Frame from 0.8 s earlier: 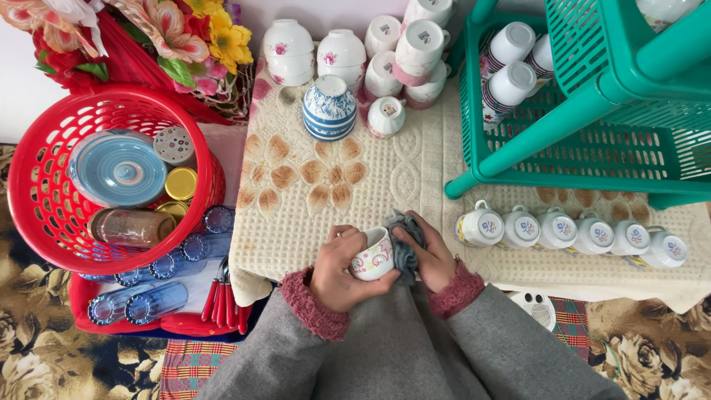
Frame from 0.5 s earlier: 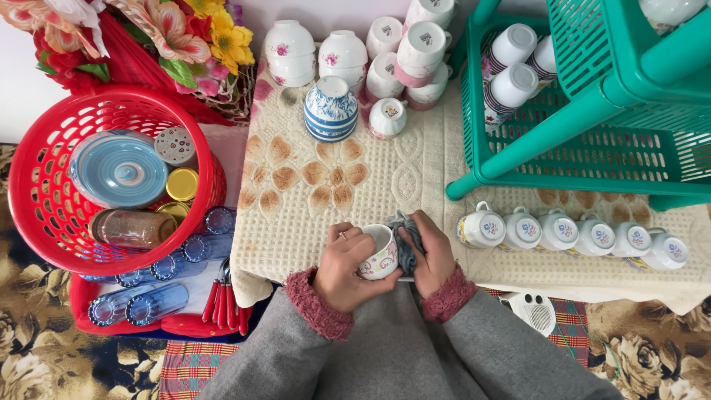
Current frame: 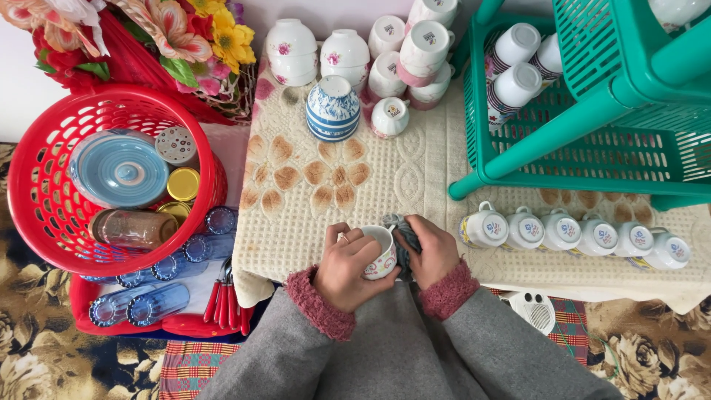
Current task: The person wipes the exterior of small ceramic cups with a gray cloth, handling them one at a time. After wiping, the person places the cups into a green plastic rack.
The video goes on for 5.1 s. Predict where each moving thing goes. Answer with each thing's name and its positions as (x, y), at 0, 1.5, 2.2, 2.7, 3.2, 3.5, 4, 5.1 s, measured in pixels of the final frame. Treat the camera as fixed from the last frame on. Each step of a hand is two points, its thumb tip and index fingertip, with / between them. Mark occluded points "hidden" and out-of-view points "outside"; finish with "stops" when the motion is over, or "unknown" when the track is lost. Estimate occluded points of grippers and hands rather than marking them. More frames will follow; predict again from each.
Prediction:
white cup with pink swirl pattern: (378, 253) (380, 252) (383, 251) (380, 252) (376, 242) (374, 242) (371, 228) (454, 230)
gray cloth: (402, 240) (419, 247) (414, 236) (431, 230) (413, 239) (424, 230) (398, 231) (512, 262)
left hand: (398, 264)/(371, 265) (401, 270)/(367, 262) (407, 265)/(376, 260) (399, 265)/(368, 260) (403, 265)/(363, 212) (393, 264)/(367, 203) (386, 252)/(367, 202) (439, 227)/(441, 210)
right hand: (394, 232)/(398, 226) (402, 238)/(407, 224) (404, 225)/(413, 224) (429, 205)/(433, 204) (406, 215)/(404, 219) (418, 208)/(440, 200) (371, 242)/(390, 248) (467, 267)/(510, 217)

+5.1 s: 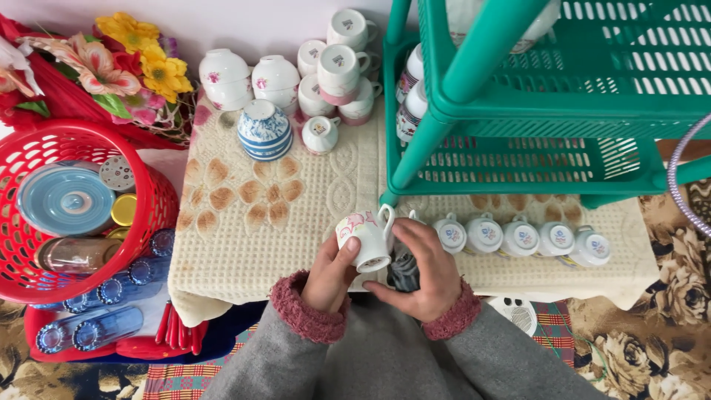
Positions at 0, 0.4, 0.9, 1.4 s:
white cup with pink swirl pattern: (363, 240) (472, 223) (610, 46) (482, 47)
gray cloth: (403, 268) (509, 262) (616, 151) (546, 82)
left hand: (355, 238)/(366, 220) (426, 244)/(432, 205) (493, 230)/(458, 171) (452, 220)/(419, 170)
right hand: (368, 275)/(394, 225) (452, 257)/(500, 195) (601, 81)/outside (511, 77)/(468, 22)

